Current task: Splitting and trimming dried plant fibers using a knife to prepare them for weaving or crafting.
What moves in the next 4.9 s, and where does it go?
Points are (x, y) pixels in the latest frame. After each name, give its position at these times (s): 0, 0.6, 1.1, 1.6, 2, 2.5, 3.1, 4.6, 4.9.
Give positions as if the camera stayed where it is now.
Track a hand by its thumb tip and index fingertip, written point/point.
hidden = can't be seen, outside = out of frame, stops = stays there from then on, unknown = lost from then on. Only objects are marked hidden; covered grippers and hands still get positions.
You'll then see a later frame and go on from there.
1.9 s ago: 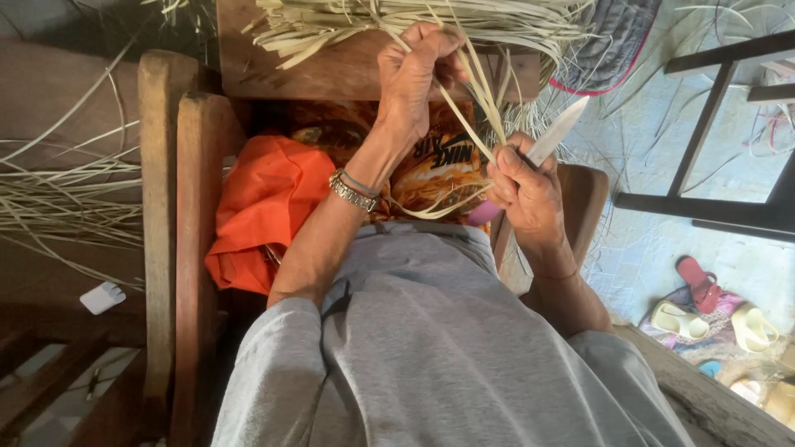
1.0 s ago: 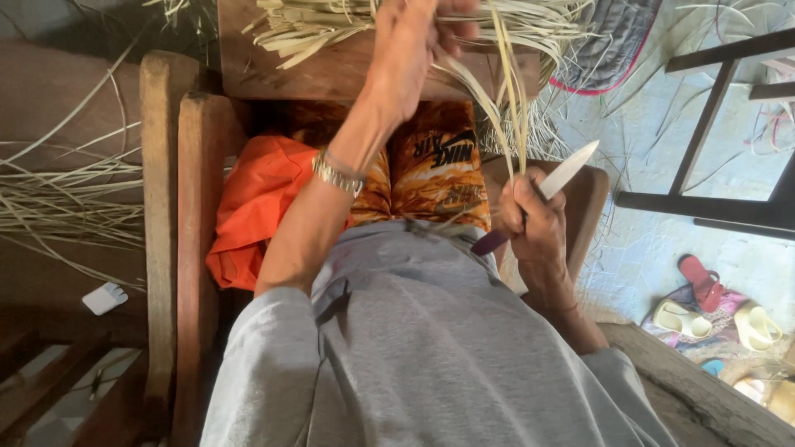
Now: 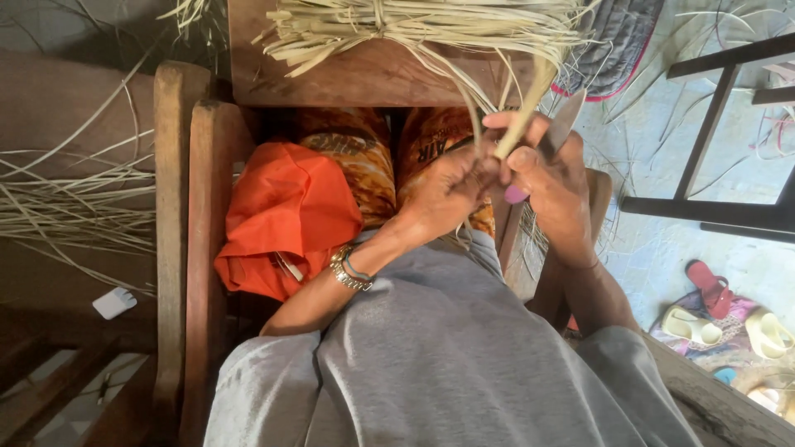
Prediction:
knife with purple handle: (547, 144) (792, 79) (600, 126) (495, 134) (504, 162) (553, 148) (498, 161) (544, 177) (529, 209)
small bunch of dried fiber strips: (512, 134) (551, 137) (504, 96) (517, 122) (503, 170) (512, 138) (505, 160) (528, 144) (520, 146)
left hand: (496, 162)/(511, 173) (467, 171)/(486, 203) (471, 118)/(486, 138) (483, 131)/(481, 156) (478, 182)/(459, 202) (420, 172)/(411, 194) (470, 176)/(452, 199) (499, 166)/(509, 169) (501, 159)/(506, 156)
right hand: (515, 147)/(495, 124) (779, 84)/(764, 80) (579, 131)/(582, 136) (494, 142)/(495, 162) (507, 164)/(507, 183) (559, 125)/(554, 156) (492, 169)/(506, 182) (538, 135)/(539, 157) (513, 171)/(512, 181)

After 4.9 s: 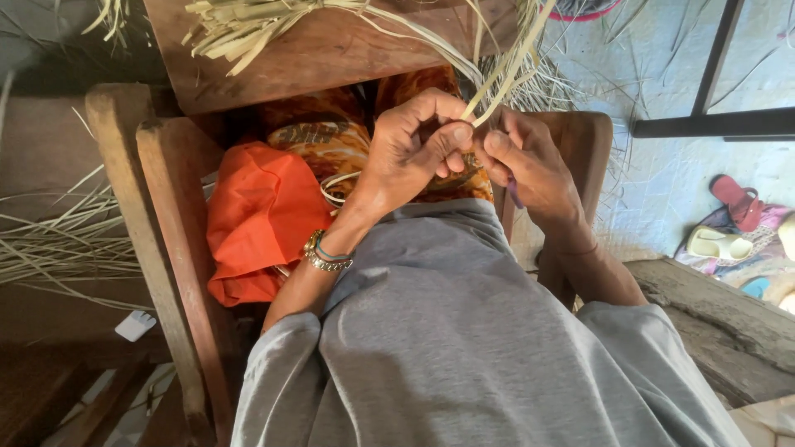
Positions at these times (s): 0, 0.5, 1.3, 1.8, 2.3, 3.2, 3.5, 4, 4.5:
knife with purple handle: (509, 174) (520, 158) (538, 132) (536, 130) (511, 136) (548, 112) (543, 115) (518, 115) (520, 121)
small bunch of dried fiber strips: (487, 106) (485, 140) (469, 157) (463, 117) (382, 117) (455, 138) (438, 122) (353, 111) (353, 126)
left hand: (466, 126)/(472, 121) (473, 152)/(467, 170) (397, 173)/(400, 190) (410, 119)/(406, 95) (488, 121)/(474, 144) (385, 157)/(367, 178) (358, 130)/(347, 153) (495, 111)/(476, 130) (454, 128)/(431, 159)
right hand: (485, 135)/(487, 145) (484, 140)/(496, 160) (543, 125)/(539, 153) (543, 102)/(533, 138) (507, 104)/(517, 146) (558, 110)/(545, 147) (553, 98)/(541, 137) (513, 98)/(514, 133) (522, 105)/(522, 143)

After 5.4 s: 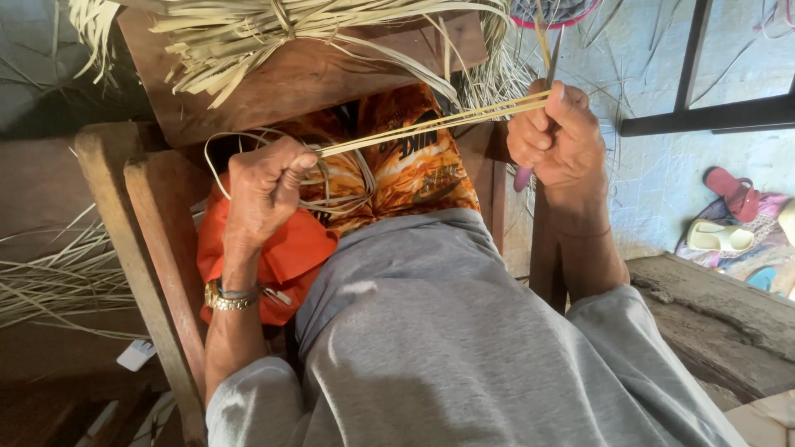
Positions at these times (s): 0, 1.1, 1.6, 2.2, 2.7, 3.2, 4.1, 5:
knife with purple handle: (543, 106) (603, 116) (628, 95) (646, 79) (592, 62) (648, 73) (622, 59) (561, 31)
small bunch of dried fiber strips: (397, 134) (326, 135) (472, 84) (386, 53) (385, 51) (384, 50) (487, 70) (399, 59)
left hand: (310, 155)/(303, 177) (472, 152)/(508, 166) (372, 116)/(366, 125) (329, 54)/(323, 63) (329, 51)/(324, 53) (332, 52)/(325, 55) (436, 103)/(443, 104) (388, 95)/(400, 97)
right hand: (556, 89)/(541, 131) (555, 116)/(523, 100) unknown

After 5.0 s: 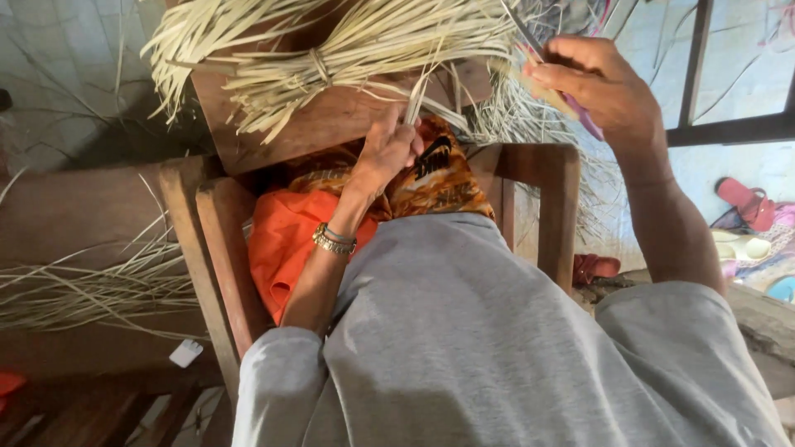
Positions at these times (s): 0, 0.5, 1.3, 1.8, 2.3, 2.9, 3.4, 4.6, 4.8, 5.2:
knife with purple handle: (553, 77) (598, 127) (429, 129) (468, 155) (433, 160) (471, 168) (480, 149) (503, 135) (498, 136) (484, 162)
small bunch of dried fiber strips: (416, 97) (422, 94) (450, 111) (451, 180) (470, 145) (443, 199) (402, 185) (416, 135) (363, 121) (359, 155)
left hand: (407, 127)/(417, 128) (412, 122)/(423, 126) (421, 143)/(426, 163) (413, 186)/(419, 208) (417, 173)/(414, 194) (406, 208)/(407, 232) (314, 212)/(315, 224) (346, 166)/(366, 123) (489, 173)/(471, 141) (456, 179)/(442, 215)
right hand: (543, 63)/(533, 77) (589, 136)/(589, 140) (432, 145)/(443, 158) (468, 166)/(488, 193) (426, 175)/(429, 179) (469, 183)/(473, 209) (491, 149)/(484, 187) (522, 121)/(506, 162) (501, 137)/(484, 183) (494, 166)/(486, 204)

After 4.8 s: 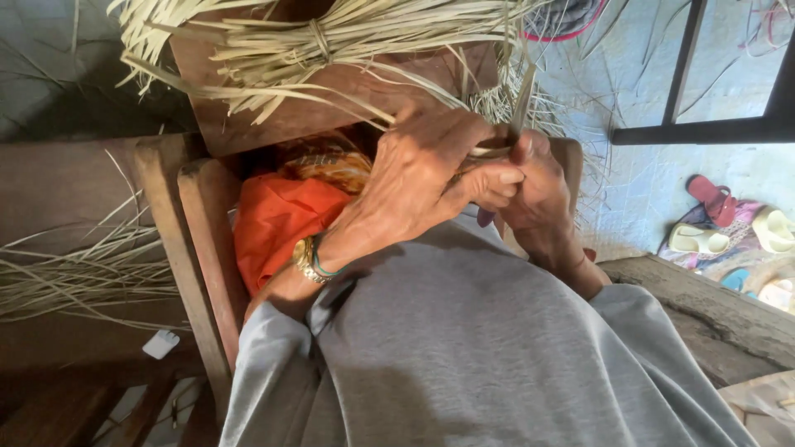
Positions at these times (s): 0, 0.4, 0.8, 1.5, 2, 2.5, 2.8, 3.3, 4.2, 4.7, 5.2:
knife with purple handle: (513, 137) (497, 163) (525, 158) (591, 106) (543, 117) (537, 116) (528, 124) (508, 135) (553, 145) (618, 132) (710, 145)
small bunch of dried fiber strips: (373, 114) (369, 153) (420, 194) (397, 106) (370, 181) (336, 90) (392, 62) (381, 81) (429, 168) (419, 164) (454, 158)
left hand: (511, 180)/(489, 143) (481, 188)/(459, 222) (372, 197)/(373, 240) (150, 159)/(201, 171) (479, 262)/(463, 237) (515, 153)/(500, 94) (521, 170)/(504, 153) (503, 161)/(490, 179) (372, 175)/(362, 196) (334, 174)/(327, 189) (288, 158)/(292, 170)
right hand: (517, 138)/(494, 184) (509, 169)/(495, 206) (551, 150)/(522, 193) (613, 97)/(579, 145) (531, 127)/(519, 163) (527, 130)/(511, 155) (527, 147)/(519, 170) (514, 150)/(506, 183) (579, 122)/(556, 173) (652, 124)/(617, 173) (765, 147)/(717, 177)

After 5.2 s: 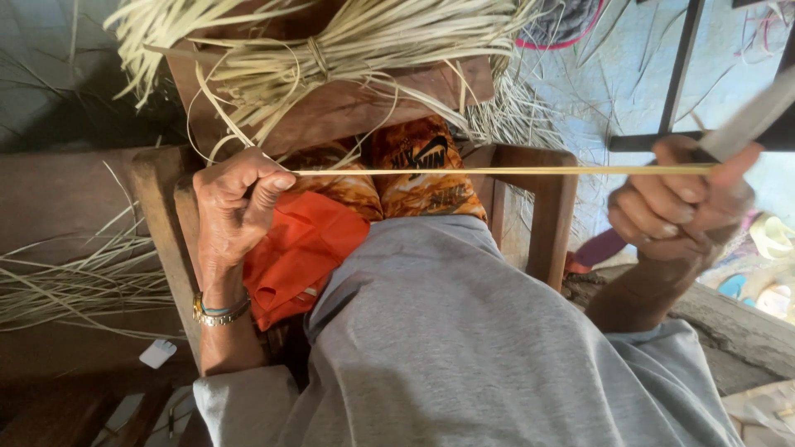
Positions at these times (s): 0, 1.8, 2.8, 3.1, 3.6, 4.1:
knife with purple handle: (702, 161) hidden (597, 143) (647, 129) (615, 73) (420, 112)
small bunch of dried fiber strips: (447, 171) (443, 94) (412, 126) (483, 120) (476, 34) (461, 88)
left hand: (281, 170)/(286, 181) (371, 93)/(359, 103) (487, 142)/(489, 145) (387, 118)/(386, 125) (365, 103)/(358, 78) (395, 124)/(403, 150)

